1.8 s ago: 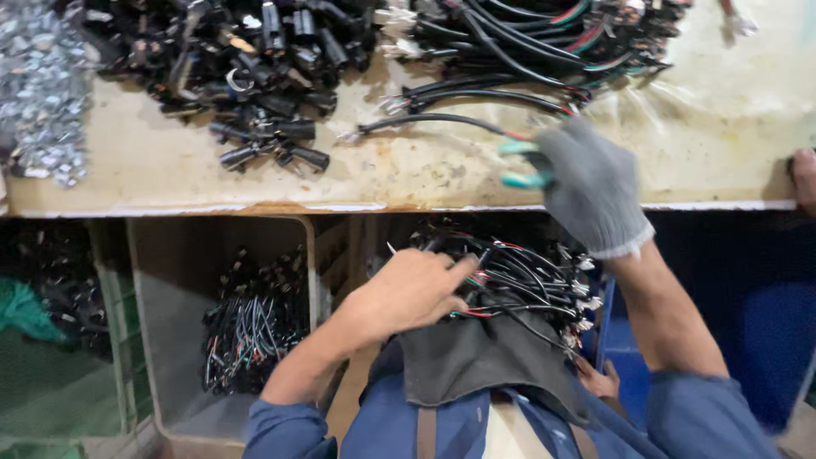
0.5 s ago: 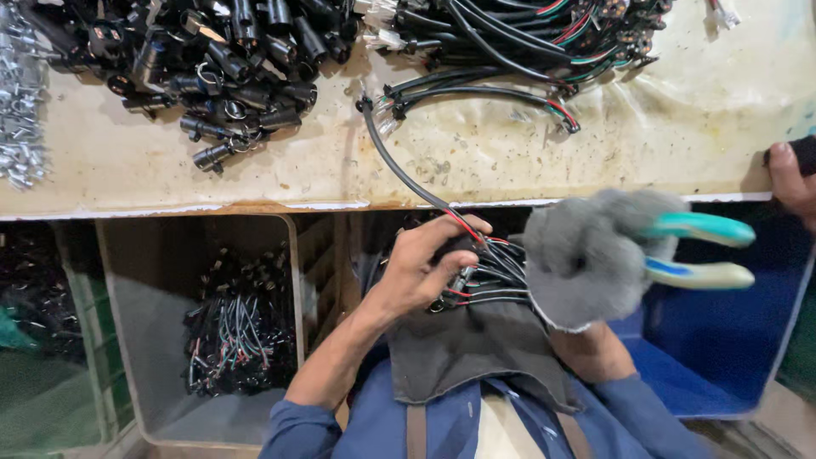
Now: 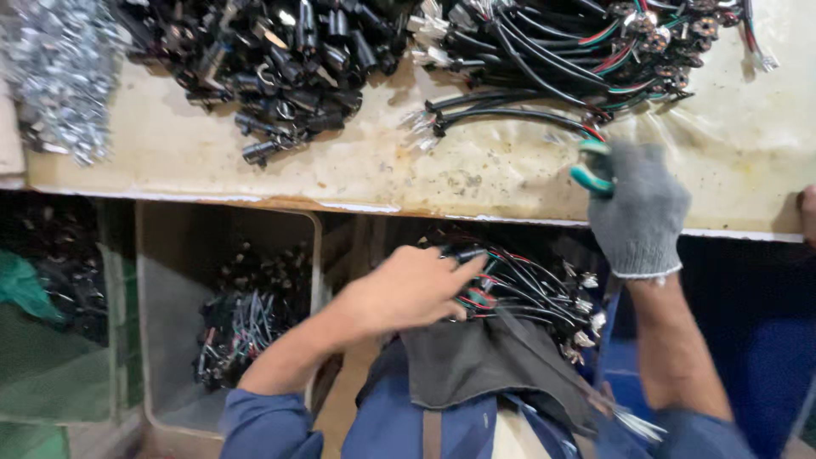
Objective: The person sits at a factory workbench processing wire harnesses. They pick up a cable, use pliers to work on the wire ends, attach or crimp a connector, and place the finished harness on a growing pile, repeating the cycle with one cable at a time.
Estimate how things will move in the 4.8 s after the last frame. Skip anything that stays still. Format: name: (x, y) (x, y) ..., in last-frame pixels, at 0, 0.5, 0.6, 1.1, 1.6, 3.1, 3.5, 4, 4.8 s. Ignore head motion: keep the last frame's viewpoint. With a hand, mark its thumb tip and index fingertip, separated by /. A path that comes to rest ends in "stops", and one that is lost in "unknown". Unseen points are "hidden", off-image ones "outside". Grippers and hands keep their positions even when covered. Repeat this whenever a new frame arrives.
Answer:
teal-handled pliers: (593, 168) (551, 176) (583, 171) (537, 267) (685, 250) (546, 309) (718, 277) (610, 143) (557, 225)
black wire harness: (513, 112) (512, 125) (521, 125) (450, 182) (450, 185) hidden hidden hidden hidden
black wire harness: hidden (519, 95) (519, 95) (519, 95) (519, 95) (526, 162) (466, 187) (624, 323) hidden
black wire harness: hidden hidden hidden hidden hidden (549, 99) (549, 99) (549, 99) (537, 126)
black ignition lock barrel: hidden (352, 80) (377, 125) (487, 256) (491, 262) hidden hidden hidden hidden
left hand: (450, 283)/(485, 250) (382, 84)/(365, 63) (413, 132)/(388, 106) (503, 270)/(505, 236) (505, 274)/(507, 242) (489, 254)/(505, 245) (493, 262)/(508, 249) (478, 291)/(498, 240) (365, 79)/(374, 72)
right hand: (588, 166)/(598, 158) (571, 184)/(580, 163) (576, 179)/(589, 161) (513, 251)/(520, 245) (576, 236)/(583, 238) (520, 268)/(524, 253) (567, 263)/(564, 273) (624, 138)/(627, 123) (564, 216)/(570, 207)

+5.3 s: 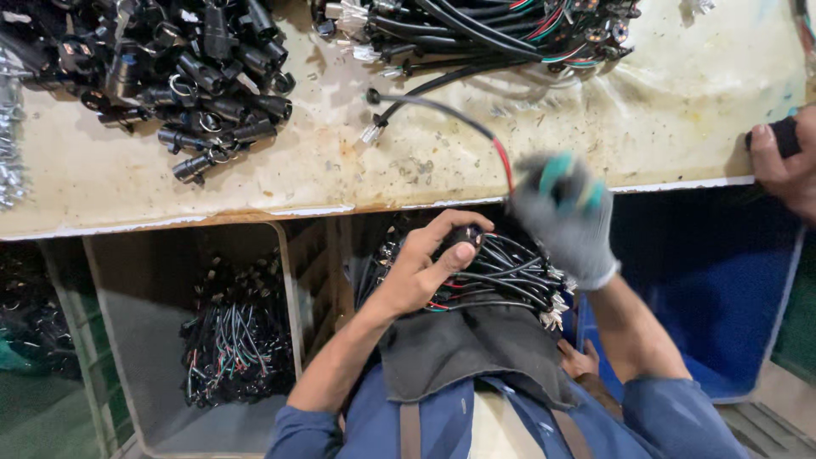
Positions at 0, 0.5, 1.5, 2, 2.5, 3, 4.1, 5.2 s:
teal-handled pliers: (567, 182) (689, 241) (442, 168) (440, 116) (544, 104) (540, 169) (507, 161) (686, 229)
black wire harness: (455, 113) (384, 210) hidden hidden hidden hidden hidden hidden
black wire harness: hidden hidden hidden hidden (462, 47) (469, 98) (453, 107) (390, 194)
bundle of black wire harnesses: hidden (484, 44) (457, 131) (471, 86) (490, 58) (490, 58) hidden hidden
black ignition lock barrel: hidden hidden hidden hidden (312, 145) (439, 220) (420, 204) (446, 244)
left hand: (472, 248)/(482, 225) (467, 252)/(469, 225) (215, 107)/(113, 56) (315, 115)/(274, 97) (345, 141)/(306, 131) (457, 239)/(441, 221) (423, 207)/(429, 194) (460, 253)/(466, 227)
right hand: (515, 191)/(525, 157) (534, 238)/(536, 222) (460, 155)/(472, 115) (455, 105)/(486, 68) (563, 104)/(572, 77) (555, 172)/(555, 144) (530, 170)/(526, 138) (527, 231)/(536, 219)

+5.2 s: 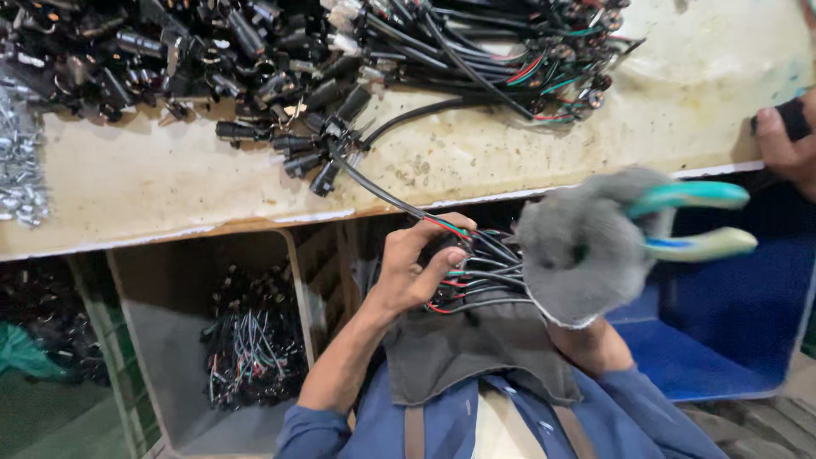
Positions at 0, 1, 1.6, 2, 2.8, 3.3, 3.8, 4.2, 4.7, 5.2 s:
teal-handled pliers: (682, 221) (529, 180) (508, 201) (567, 225) (616, 167) (533, 84) (583, 113) (498, 207) (501, 204) (553, 160)
black wire harness: (469, 70) (464, 90) (470, 111) (459, 128) (407, 181) hidden hidden hidden hidden hidden
black wire harness: hidden hidden hidden hidden hidden hidden (456, 108) (452, 129) (459, 116) (464, 118)
black ignition lock barrel: (303, 164) (301, 157) (389, 224) (447, 243) (457, 259) hidden hidden hidden hidden hidden
black ignition lock barrel: hidden hidden (305, 180) (305, 180) (305, 180) (305, 180) (323, 158) (272, 204) (434, 231) (436, 243)
left hand: (461, 253)/(465, 227) (352, 175)/(334, 152) (429, 227)/(409, 191) (459, 252)/(465, 227) (477, 267)/(475, 214) (379, 227)/(353, 188) (328, 171)/(310, 149) (292, 204)/(283, 179) (447, 247)/(456, 211) (441, 246)/(461, 220)
right hand: (522, 229)/(530, 217) (533, 190)/(528, 156) (519, 206)/(523, 188) (504, 214)/(510, 213) (513, 199)/(512, 187) (560, 76)/(559, 54) (573, 112)/(576, 80) (527, 178)/(518, 149) (512, 189)/(514, 177) (505, 181)/(510, 169)

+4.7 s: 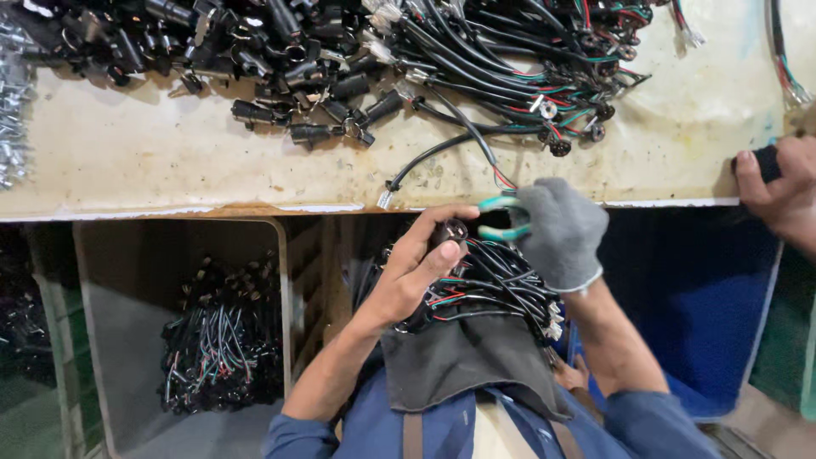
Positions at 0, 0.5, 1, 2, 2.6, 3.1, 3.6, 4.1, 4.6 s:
teal-handled pliers: (502, 218) (557, 181) (614, 245) (515, 179) (510, 175) (579, 213) (564, 253) (475, 236) (533, 231)
black wire harness: (472, 130) (478, 133) (456, 156) hidden hidden hidden hidden hidden hidden
black wire harness: hidden hidden hidden (463, 129) (491, 114) (478, 125) (470, 152) (462, 159) (437, 173)
black wire harness: hidden hidden hidden hidden (482, 179) (535, 160) stops
black ignition lock barrel: (449, 235) (446, 247) (446, 254) (421, 260) hidden hidden hidden hidden hidden
black ignition lock barrel: (385, 106) (385, 106) (385, 106) (385, 106) (400, 191) (459, 241) (455, 245) (439, 244) (456, 251)
left hand: (456, 252)/(464, 219) (447, 251)/(466, 229) (456, 257)/(462, 235) (421, 303)/(425, 257) (413, 201)/(391, 164) (465, 254)/(472, 227) (469, 254)/(471, 224) (441, 252)/(441, 227) (462, 264)/(466, 242)
right hand: (513, 205)/(518, 193) (510, 197)/(516, 186) (511, 243)/(514, 247) (539, 168)/(530, 135) (520, 178)/(533, 172) (513, 201)/(521, 202) (508, 227)/(512, 222) (472, 238)/(494, 219) (479, 251)/(476, 233)

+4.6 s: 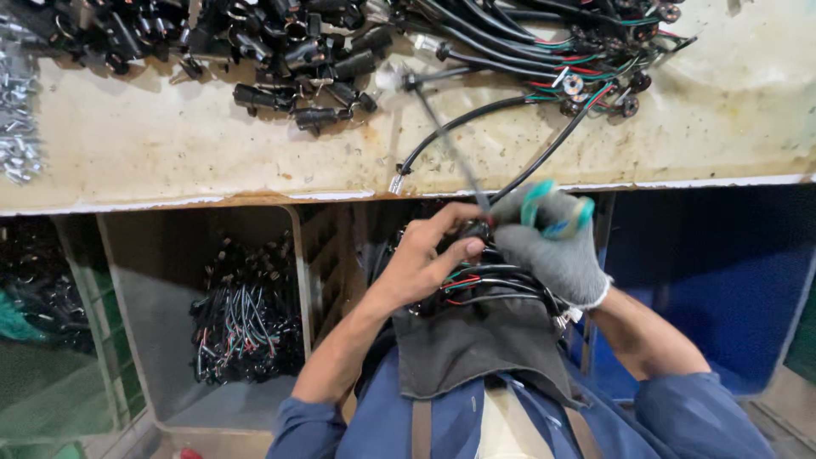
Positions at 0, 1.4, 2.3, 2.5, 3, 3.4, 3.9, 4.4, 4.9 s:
teal-handled pliers: (556, 212) (497, 79) (582, 157) (546, 165) (529, 161) (505, 258) (535, 243) (538, 205) (637, 163)
black wire harness: (453, 150) (482, 193) hidden hidden hidden hidden hidden hidden hidden
black wire harness: (548, 150) (548, 150) (548, 150) (478, 129) (460, 170) (398, 186) (417, 252) (408, 201) (439, 216)
black ignition lock barrel: (472, 235) (495, 295) hidden hidden hidden hidden hidden hidden hidden
black ignition lock barrel: hidden hidden (309, 80) (363, 163) (462, 214) (461, 225) (469, 226) (467, 216) (487, 244)
left hand: (479, 247)/(483, 224) (506, 303)/(526, 249) (350, 80)/(317, 58) (403, 175)/(362, 143) (468, 222)/(479, 201) (476, 222)/(487, 203) (483, 231)/(490, 214) (483, 223)/(484, 203) (497, 262)/(497, 208)
right hand: (497, 233)/(494, 215) (481, 104)/(489, 70) (561, 136)/(565, 112) (567, 165)/(571, 137) (548, 162)/(551, 146) (501, 234)/(493, 204) (498, 230)/(489, 213) (510, 207)/(508, 189) (566, 192)/(565, 184)

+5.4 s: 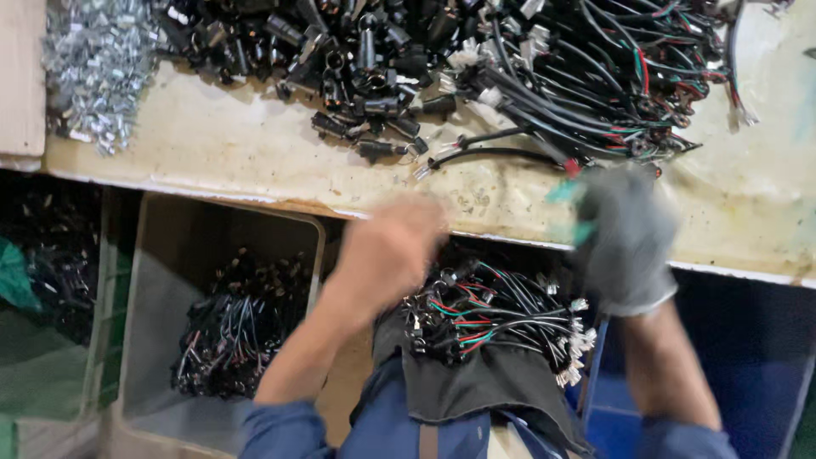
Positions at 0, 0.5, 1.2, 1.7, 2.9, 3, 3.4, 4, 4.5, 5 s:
teal-handled pliers: (571, 212) (536, 220) (661, 286) (545, 145) (549, 218) (540, 227) (539, 341) (649, 266) (527, 145) (576, 228)
black wire harness: (497, 150) (497, 150) (497, 150) (497, 150) (497, 150) (497, 150) (497, 150) (497, 150) (497, 150) (502, 169)
black wire harness: (535, 135) (520, 165) (473, 194) (529, 249) hidden hidden hidden hidden hidden hidden
black wire harness: hidden hidden hidden hidden (533, 163) (528, 162) (504, 212) (482, 198) (649, 397) hidden
black ignition lock barrel: hidden (425, 189) (483, 283) (515, 332) hidden hidden hidden hidden hidden hidden
black ignition lock barrel: hidden hidden hidden hidden (434, 166) (441, 160) (479, 270) (474, 278) hidden hidden
left hand: (427, 230)/(432, 214) (426, 198)/(436, 173) (488, 282)/(494, 268) (503, 337)/(527, 277) (428, 180)/(442, 156) (436, 177)/(449, 149) (478, 270)/(494, 258) (485, 285)/(489, 265) (494, 322)/(506, 280) (389, 176)/(396, 137)
right hand: (546, 217)/(569, 207) (540, 224)/(549, 207) (566, 276)/(576, 271) (510, 160)/(515, 146) (542, 223)/(554, 199) (544, 229)/(553, 206) (518, 297)/(510, 286) (572, 262)/(581, 262) (511, 148)/(522, 127) (591, 227)/(592, 199)

